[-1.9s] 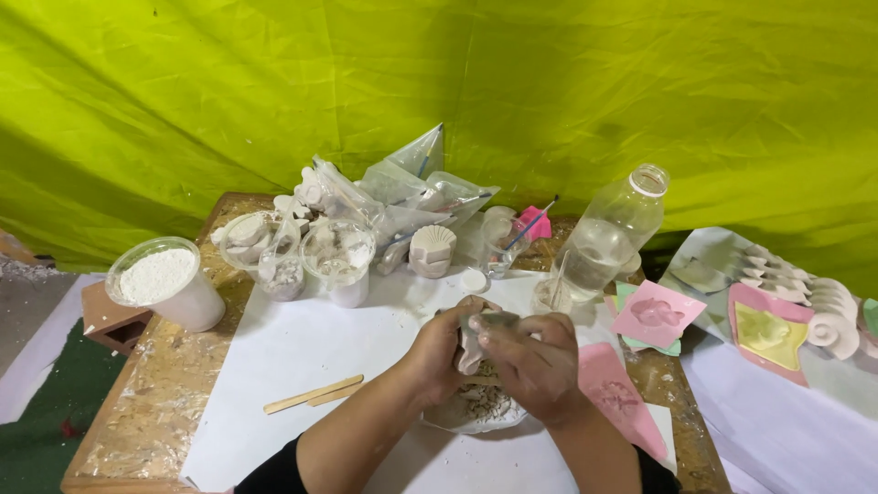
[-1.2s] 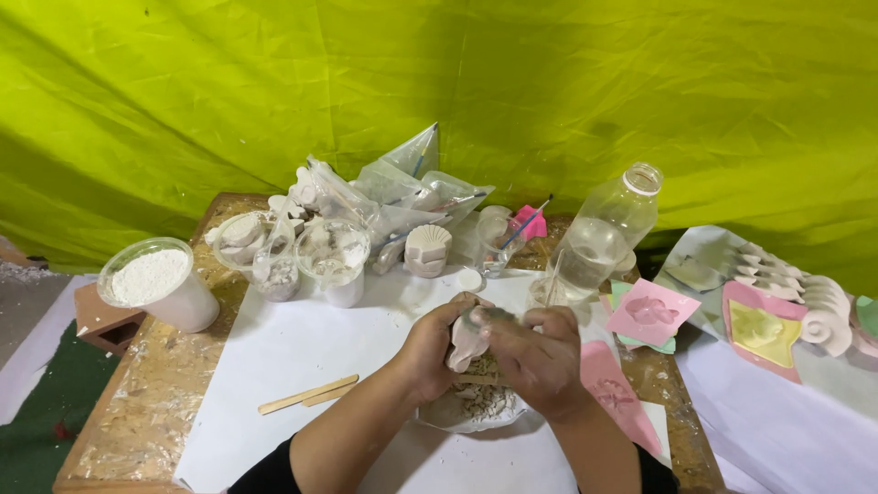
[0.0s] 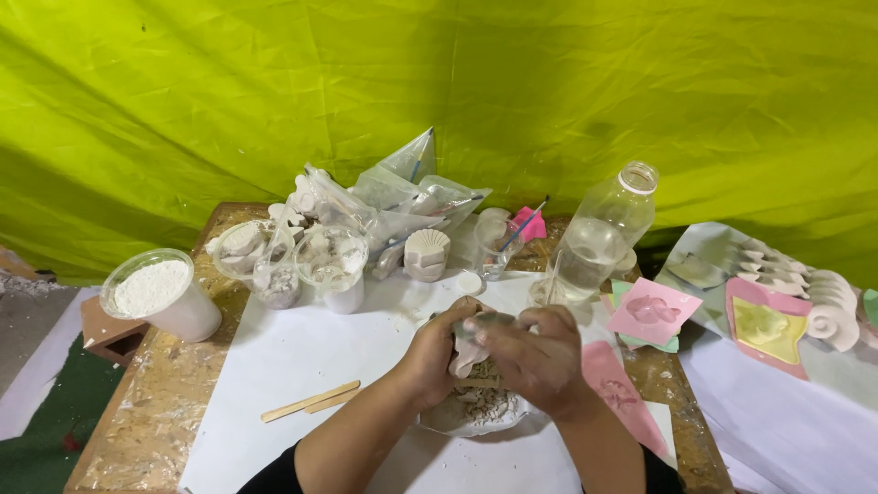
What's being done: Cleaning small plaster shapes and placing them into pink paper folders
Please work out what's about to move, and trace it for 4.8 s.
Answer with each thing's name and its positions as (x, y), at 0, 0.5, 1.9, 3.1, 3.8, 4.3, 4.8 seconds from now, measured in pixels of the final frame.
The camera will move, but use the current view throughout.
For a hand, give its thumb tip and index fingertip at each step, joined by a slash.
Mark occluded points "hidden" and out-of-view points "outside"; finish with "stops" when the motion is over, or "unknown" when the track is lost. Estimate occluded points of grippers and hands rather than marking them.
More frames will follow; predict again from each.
white plaster fish shape: (468, 347) (469, 341) (461, 330) (465, 331) (461, 324) (456, 313) (455, 312)
small gray sandpaper piece: (487, 324) (493, 311) (487, 317) (491, 303) (478, 317) (454, 340) (463, 324)
left hand: (475, 308)/(482, 313) (476, 307)/(490, 304) (464, 300)/(479, 300) (470, 300)/(474, 304) (458, 289)/(471, 303) (455, 286)/(465, 303) (450, 284)/(466, 298)
right hand: (494, 335)/(483, 338) (502, 322)/(491, 327) (496, 328)/(483, 333) (514, 308)/(499, 314) (495, 325)/(482, 329) (473, 356)/(455, 356) (478, 333)/(464, 336)

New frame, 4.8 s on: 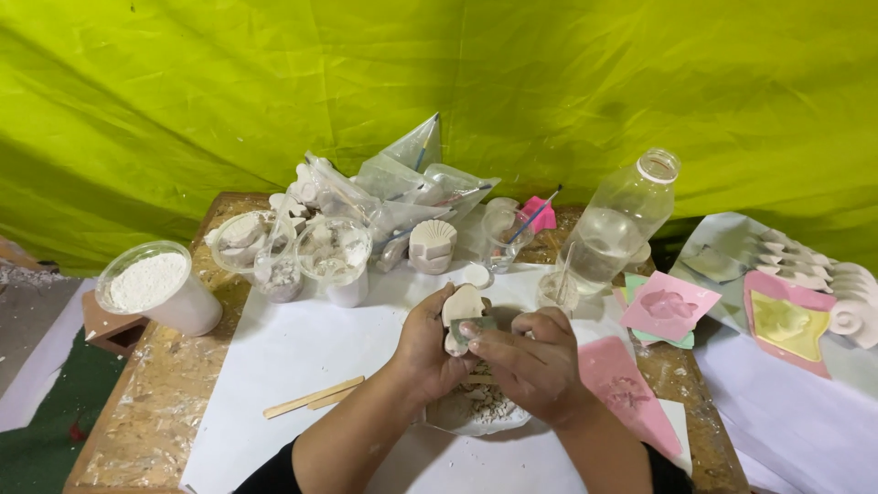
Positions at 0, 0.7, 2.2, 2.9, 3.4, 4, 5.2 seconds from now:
white plaster fish shape: (462, 314) (463, 316) (470, 317) (459, 311) (463, 324) (474, 336) (467, 336)
small gray sandpaper piece: (472, 329) (461, 348) (460, 348) (460, 345) (490, 312) (504, 305) (493, 317)
left hand: (457, 285)/(474, 300) (457, 285)/(479, 308) (465, 283)/(487, 310) (462, 287)/(478, 300) (462, 292)/(484, 296) (478, 300)/(496, 298) (474, 297)/(482, 305)
right hand: (488, 338)/(473, 342) (484, 355)/(461, 361) (480, 363)/(458, 363) (482, 354)/(467, 362) (503, 321)/(490, 325) (520, 311)/(508, 317) (513, 329)/(503, 331)

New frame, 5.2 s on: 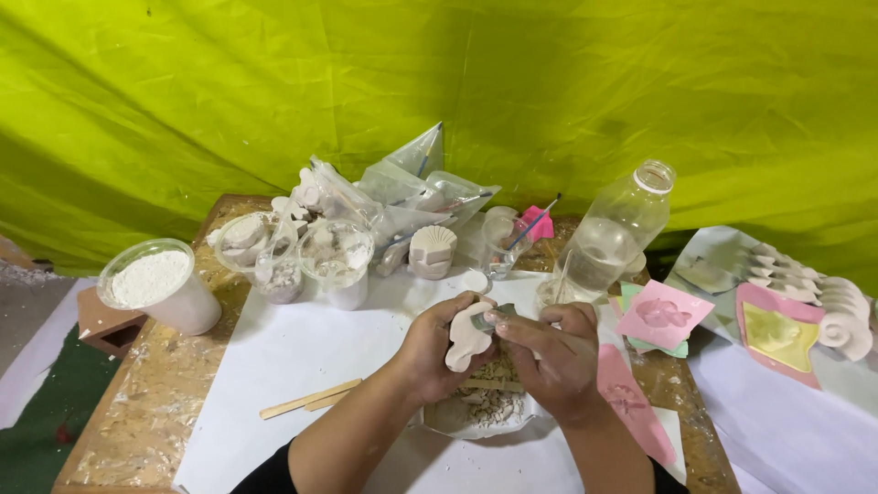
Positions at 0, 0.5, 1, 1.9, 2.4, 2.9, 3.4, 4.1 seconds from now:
white plaster fish shape: (468, 336) (477, 344) (458, 323) (453, 319) (453, 322) (448, 316) (469, 321) (497, 295)
small gray sandpaper piece: (494, 317) (499, 314) (502, 329) (484, 325) (492, 321) (484, 331) (543, 290) (508, 305)
left hand: (475, 298)/(483, 306) (486, 306)/(492, 317) (455, 282)/(476, 295) (446, 280)/(456, 297) (451, 278)/(458, 297) (444, 276)/(459, 292) (463, 308)/(469, 289) (494, 297)/(509, 264)
right hand: (514, 329)/(504, 331) (517, 322)/(512, 326) (512, 327)/(512, 325) (489, 342)/(487, 337) (506, 336)/(510, 324) (495, 348)/(495, 342) (559, 294)/(575, 285) (523, 326)/(512, 319)

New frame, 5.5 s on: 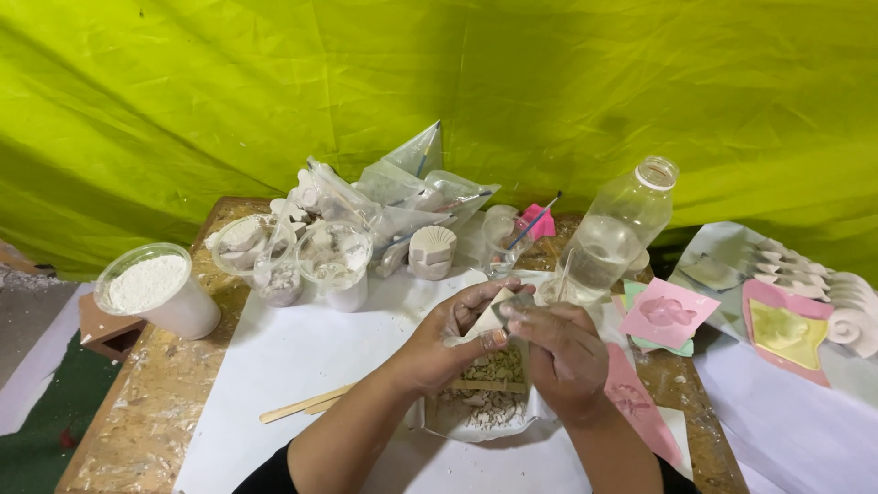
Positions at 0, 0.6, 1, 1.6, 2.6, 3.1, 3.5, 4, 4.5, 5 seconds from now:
white plaster fish shape: (488, 316) (492, 313) (485, 306) (505, 315) (494, 306) (496, 297) (492, 304) (494, 321) (495, 323) (486, 305)
small gray sandpaper piece: (508, 310) (518, 298) (536, 287) (530, 294) (512, 301) (510, 308) (495, 326) (514, 308) (521, 309) (487, 329)
left hand: (506, 338)/(516, 283) (499, 326)/(512, 281) (489, 307)/(503, 279) (483, 300)/(505, 295) (485, 298)/(509, 268) (485, 299)/(509, 272) (475, 290)/(502, 274) (487, 302)/(516, 282) (488, 307)/(518, 284) (472, 291)/(497, 270)
right hand: (533, 320)/(513, 327) (534, 310)/(525, 302) (548, 299)/(549, 288) (539, 300)/(539, 297) (530, 317)/(521, 310) (517, 341)/(495, 336) (497, 356)/(481, 349) (531, 323)/(505, 331) (530, 325)/(512, 335) (506, 353)/(478, 358)

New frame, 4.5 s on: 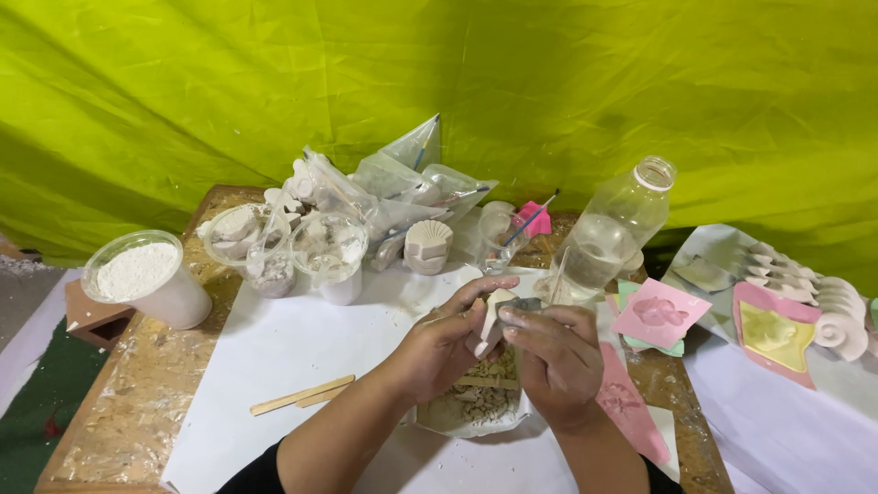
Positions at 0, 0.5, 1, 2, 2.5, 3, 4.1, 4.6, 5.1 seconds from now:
white plaster fish shape: (491, 321) (483, 303) (474, 293) (470, 307) (471, 311) (469, 301) (459, 293) (466, 295) (494, 302)
small gray sandpaper piece: (517, 307) (483, 327) (489, 323) (482, 326) (491, 316) (474, 327) (476, 383) stops
left hand: (485, 305)/(516, 282) (469, 289)/(495, 268) (450, 274)/(484, 256) (459, 274)/(493, 288) (461, 278)/(491, 297) (444, 277)/(493, 294) (439, 286)/(460, 264) (475, 302)/(466, 265) (489, 326)/(483, 269)
right hand: (527, 323)/(509, 334) (502, 352)/(473, 356) (497, 352)/(477, 351) (505, 346)/(473, 355) (515, 331)/(482, 332) (500, 341)/(465, 350) (482, 337)/(488, 287) (548, 304)/(525, 317) (508, 316)/(507, 283)

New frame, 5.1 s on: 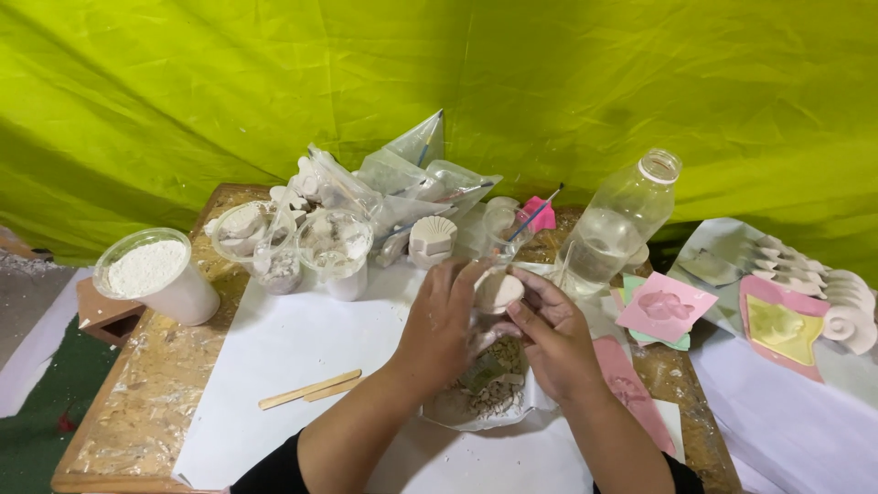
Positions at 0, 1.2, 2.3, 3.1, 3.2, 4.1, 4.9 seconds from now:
white plaster fish shape: (498, 292) (507, 294) (442, 219) (436, 235) stops
left hand: (493, 317)/(487, 260) (478, 309)/(483, 273) (439, 242)/(419, 220) (455, 257)/(443, 233) (487, 296)/(477, 287) (475, 337)/(483, 330) (497, 327)/(491, 328)
right hand: (512, 307)/(511, 275) (545, 290)/(525, 266) (566, 288)/(534, 264) (525, 301)/(513, 298) (519, 301)/(511, 306) (754, 311)/(752, 296) outside

